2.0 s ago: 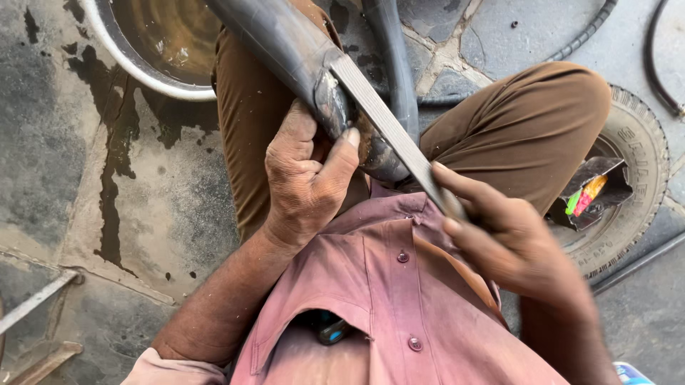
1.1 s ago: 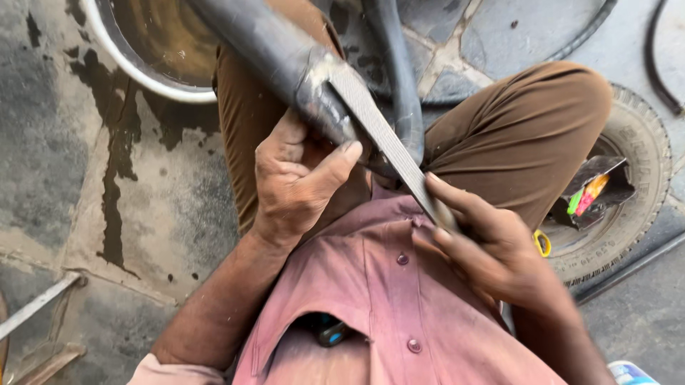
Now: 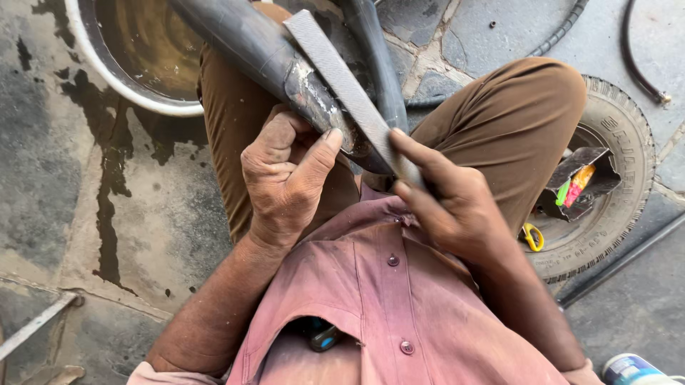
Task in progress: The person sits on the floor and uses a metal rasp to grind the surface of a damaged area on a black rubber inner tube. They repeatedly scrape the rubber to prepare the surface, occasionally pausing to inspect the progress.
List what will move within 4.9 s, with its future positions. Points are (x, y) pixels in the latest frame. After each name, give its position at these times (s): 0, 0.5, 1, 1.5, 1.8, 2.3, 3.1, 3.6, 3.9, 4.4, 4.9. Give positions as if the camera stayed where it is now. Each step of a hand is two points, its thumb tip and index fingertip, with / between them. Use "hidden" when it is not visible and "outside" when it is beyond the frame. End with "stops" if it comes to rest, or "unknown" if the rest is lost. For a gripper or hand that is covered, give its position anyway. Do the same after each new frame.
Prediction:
metal rasp: (355, 98) (368, 118) (392, 132) (403, 149) (359, 103) (363, 109) (352, 99) (349, 85) (370, 133) (353, 111) (334, 70)
black rubber inner tube: (270, 59) (269, 63) (283, 58) (282, 60) (276, 60) (267, 59) (280, 65) (284, 67) (282, 61) (274, 67) (284, 68)
left hand: (336, 133)/(334, 133) (326, 133)/(321, 119) (333, 138)/(331, 126) (335, 139)/(335, 127) (332, 133)/(333, 124) (326, 139)/(324, 127) (335, 137)/(336, 128) (335, 143)/(339, 124) (337, 141)/(338, 129) (337, 143)/(336, 120) (339, 148)/(338, 106)
right hand: (406, 194)/(403, 140) (417, 208)/(412, 158) (436, 222)/(431, 166) (449, 234)/(440, 177) (410, 195)/(403, 143) (414, 201)/(406, 147) (401, 191)/(395, 140) (399, 184)/(394, 133) (418, 216)/(411, 164) (409, 196)/(401, 144) (393, 159)/(387, 101)

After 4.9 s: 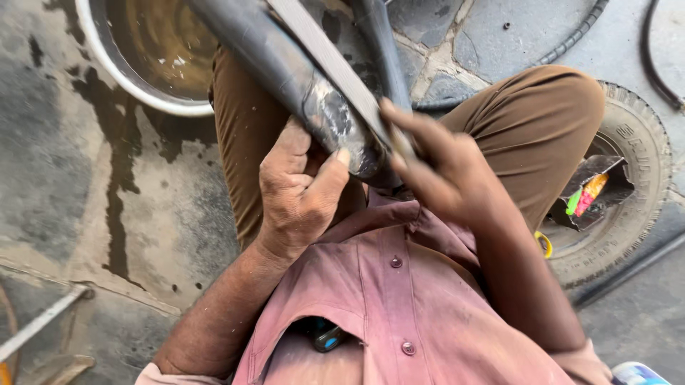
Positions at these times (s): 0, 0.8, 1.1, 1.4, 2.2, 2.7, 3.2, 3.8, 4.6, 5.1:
metal rasp: (340, 73) (363, 18) (392, 30) (387, 14) (413, 9) (404, 18) (404, 20) (409, 27) (416, 32) (408, 43)
black rubber inner tube: (289, 73) (300, 80) (311, 84) (305, 57) (309, 55) (306, 66) (301, 67) (302, 67) (309, 91) (300, 96)
left hand: (343, 152)/(342, 111) (350, 172)/(339, 152) (363, 142)/(307, 109) (370, 134)/(296, 78) (361, 121)/(310, 78) (351, 128)/(327, 87) (357, 126)/(319, 88) (347, 119)/(317, 90) (323, 124)/(310, 84) (322, 119)/(311, 98)
right hand: (399, 163)/(393, 104) (373, 97)/(358, 93) (374, 104)/(363, 98) (362, 82)/(359, 77) (378, 107)/(378, 98) (376, 107)/(370, 101) (369, 109)/(363, 98) (369, 114)/(366, 105) (364, 133)/(366, 117) (357, 143)/(360, 123)

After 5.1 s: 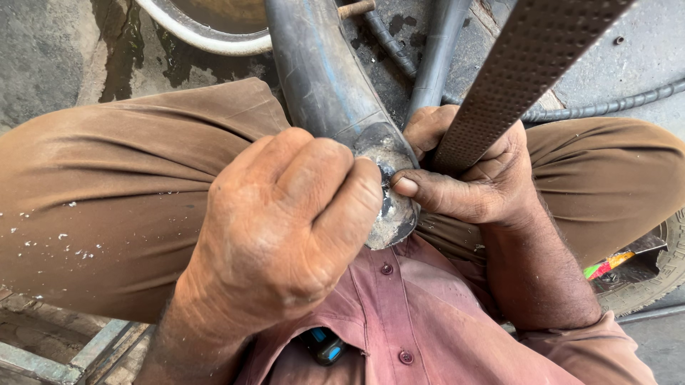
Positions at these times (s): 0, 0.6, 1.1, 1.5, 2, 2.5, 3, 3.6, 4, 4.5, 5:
metal rasp: (522, 75) (538, 81) (538, 80) (540, 80) (541, 76) (547, 74) (536, 77) (550, 80) (552, 75) (561, 62) (550, 68)
black rubber inner tube: (337, 98) (355, 102) (342, 101) (343, 100) (349, 93) (351, 92) (350, 89) (350, 92) (355, 87) (390, 61) (367, 79)
left hand: (375, 185)/(369, 161) (355, 140)/(347, 148) (394, 180)/(380, 149) (371, 163)/(354, 160) (358, 157)/(347, 159) (353, 166)/(346, 170) (386, 181)/(348, 153) (354, 164)/(338, 168) (343, 176)/(339, 180) (360, 192)/(342, 188) (362, 189)/(372, 155)
right hand: (400, 188)/(412, 163) (405, 184)/(411, 158) (409, 189)/(423, 169) (410, 191)/(419, 168) (417, 183)/(422, 159) (414, 170)/(421, 148) (398, 160)/(408, 141) (403, 164)/(410, 149) (436, 172)/(433, 153) (456, 131)/(456, 117) (430, 153)/(433, 135)

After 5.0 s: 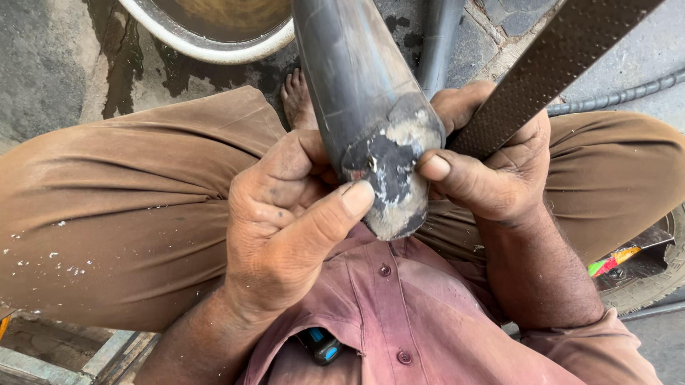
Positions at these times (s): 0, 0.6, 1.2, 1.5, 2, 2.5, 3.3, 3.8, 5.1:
metal rasp: (544, 66) (505, 63) (524, 72) (541, 75) (544, 80) (543, 80) (564, 79) (551, 64) (552, 51)
black rubber inner tube: (359, 83) (365, 108) (364, 95) (356, 92) (353, 88) (357, 88) (364, 87) (383, 59) (390, 103)
left hand: (357, 194)/(366, 159) (359, 212)/(389, 154) (370, 210)/(395, 125) (340, 178)/(303, 148) (400, 169)/(379, 162) (392, 182)/(356, 170) (380, 163)/(361, 170) (324, 187)/(321, 200) (411, 229)/(436, 192)
right hand: (424, 156)/(427, 137) (423, 143)/(413, 143) (436, 158)/(428, 146) (415, 157)/(423, 145) (408, 154)/(420, 149) (414, 149)/(423, 145) (412, 154)/(422, 152) (447, 119)/(447, 114) (492, 139)/(465, 132)

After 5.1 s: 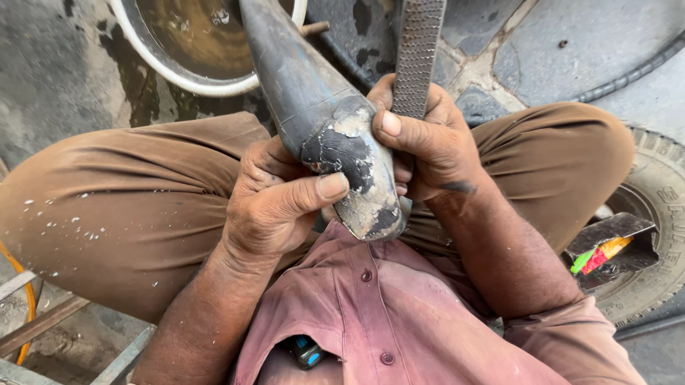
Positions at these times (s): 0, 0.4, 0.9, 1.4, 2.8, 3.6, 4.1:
metal rasp: (417, 51) (442, 41) outside (342, 86) (312, 88) (344, 143) (304, 109)
black rubber inner tube: (308, 96) (325, 110) (175, 123) (208, 95) (210, 99) (221, 97) (219, 104)
left hand: (334, 185)/(353, 159) (380, 231)/(373, 167) (266, 218)/(238, 196) (283, 189)/(265, 148) (282, 182)/(270, 154) (287, 178)/(278, 165) (286, 181)/(277, 167)
right hand: (389, 117)/(379, 118) (395, 131)/(384, 131) (395, 91)/(405, 40) (394, 216)/(401, 146) (378, 210)/(377, 140) (397, 248)/(387, 188) (367, 219)/(355, 158)

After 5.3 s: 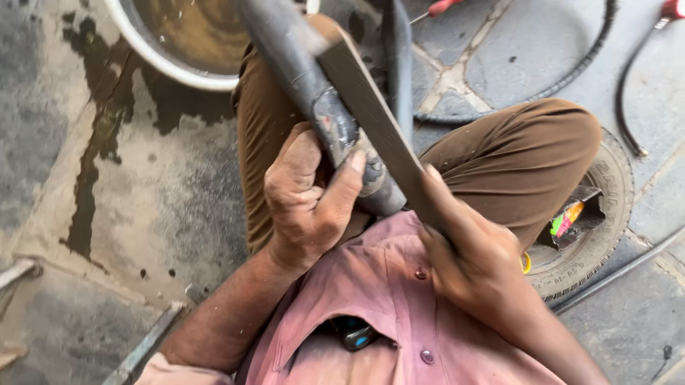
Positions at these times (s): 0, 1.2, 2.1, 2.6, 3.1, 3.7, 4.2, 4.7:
metal rasp: (385, 134) (386, 140) (393, 140) (378, 129) (366, 119) (365, 81) (377, 93) (386, 119)
black rubber inner tube: (305, 77) (297, 74) (306, 77) (299, 73) (294, 74) (302, 69) (295, 68) (291, 66)
left hand: (355, 155)/(354, 139) (347, 152)/(336, 137) (352, 154)/(348, 145) (348, 153)/(344, 146) (347, 154)/(348, 137) (350, 153)/(354, 136) (351, 155)/(347, 126) (344, 156)/(340, 122)
right hand: (426, 232)/(430, 172) (428, 232)/(431, 167) (434, 235)/(436, 165) (419, 226)/(424, 158) (408, 215)/(413, 153) (408, 180)/(415, 117) (421, 197)/(429, 129) (431, 226)/(437, 160)

